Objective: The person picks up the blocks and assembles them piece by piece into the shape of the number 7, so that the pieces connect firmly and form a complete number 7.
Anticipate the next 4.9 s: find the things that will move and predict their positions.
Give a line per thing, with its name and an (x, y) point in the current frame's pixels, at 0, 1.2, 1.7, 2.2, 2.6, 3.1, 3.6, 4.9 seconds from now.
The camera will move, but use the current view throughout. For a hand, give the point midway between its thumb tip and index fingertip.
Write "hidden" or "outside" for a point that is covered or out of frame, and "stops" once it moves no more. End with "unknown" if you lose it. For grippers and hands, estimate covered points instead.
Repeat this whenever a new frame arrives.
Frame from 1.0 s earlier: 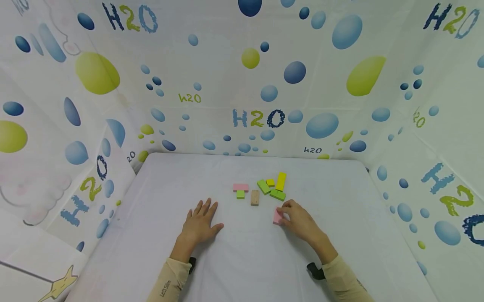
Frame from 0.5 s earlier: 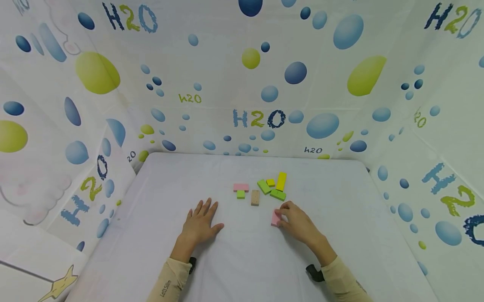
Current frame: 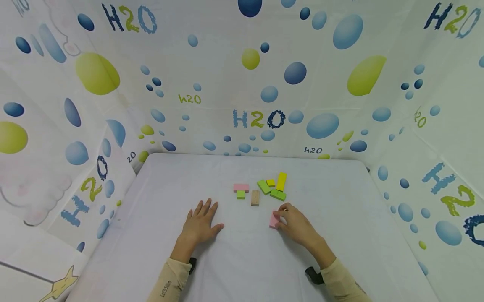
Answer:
pink rectangular block: (274, 221) (268, 226) (266, 228) stops
right hand: (269, 220) (263, 225) (261, 227) (259, 229) (259, 230) (260, 226) (266, 211) (267, 199)

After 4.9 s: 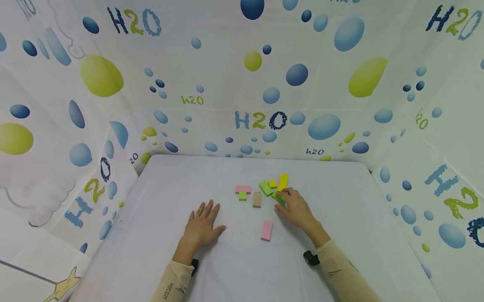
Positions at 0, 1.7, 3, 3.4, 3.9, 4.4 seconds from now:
green rectangular block: (279, 199) (276, 204) (274, 208) (274, 209) stops
right hand: (269, 201) (269, 206) (267, 208) (267, 209) stops

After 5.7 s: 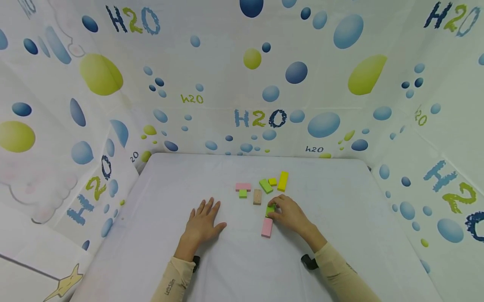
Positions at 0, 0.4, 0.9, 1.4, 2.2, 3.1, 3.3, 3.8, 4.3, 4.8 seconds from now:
right hand: (262, 212) (262, 212) (262, 213) (263, 212) (263, 202) (261, 189) (260, 189) (258, 186) stops

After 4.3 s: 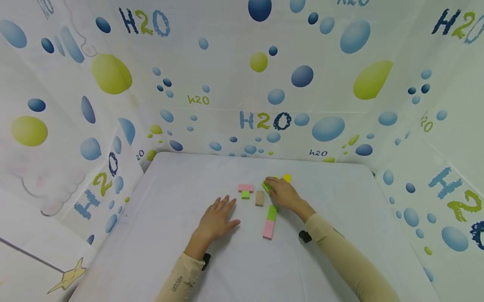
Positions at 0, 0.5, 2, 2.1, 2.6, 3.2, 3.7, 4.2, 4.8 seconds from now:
green rectangular block: (267, 188) (268, 188) (276, 194) (276, 194) (277, 197) stops
left hand: (231, 210) (245, 214) (256, 217) (257, 218) (261, 221) (264, 223) (266, 223) unknown
right hand: (261, 186) (262, 186) (268, 191) (268, 192) (269, 195) stops

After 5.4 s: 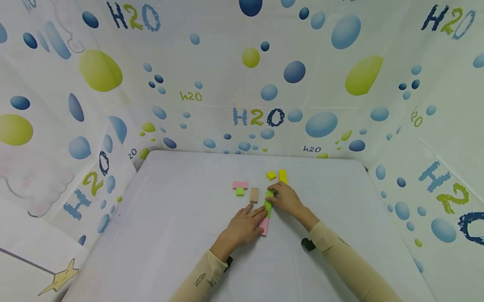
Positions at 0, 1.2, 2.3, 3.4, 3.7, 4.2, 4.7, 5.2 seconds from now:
pink rectangular block: (264, 227) (263, 231) hidden hidden hidden (261, 243) stops
green rectangular block: (268, 211) (267, 214) hidden hidden hidden (264, 224) stops
green rectangular block: (269, 195) (269, 199) (269, 205) (268, 207) stops

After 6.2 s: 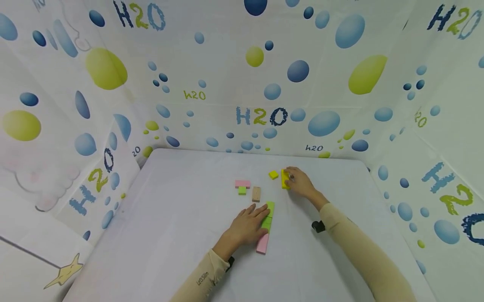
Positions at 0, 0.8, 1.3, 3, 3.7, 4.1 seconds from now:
long yellow block: (285, 179) (283, 181) (282, 184) (278, 187) (274, 189) (273, 190)
right hand: (280, 175) (278, 177) (276, 181) (271, 183) (267, 185) (267, 186)

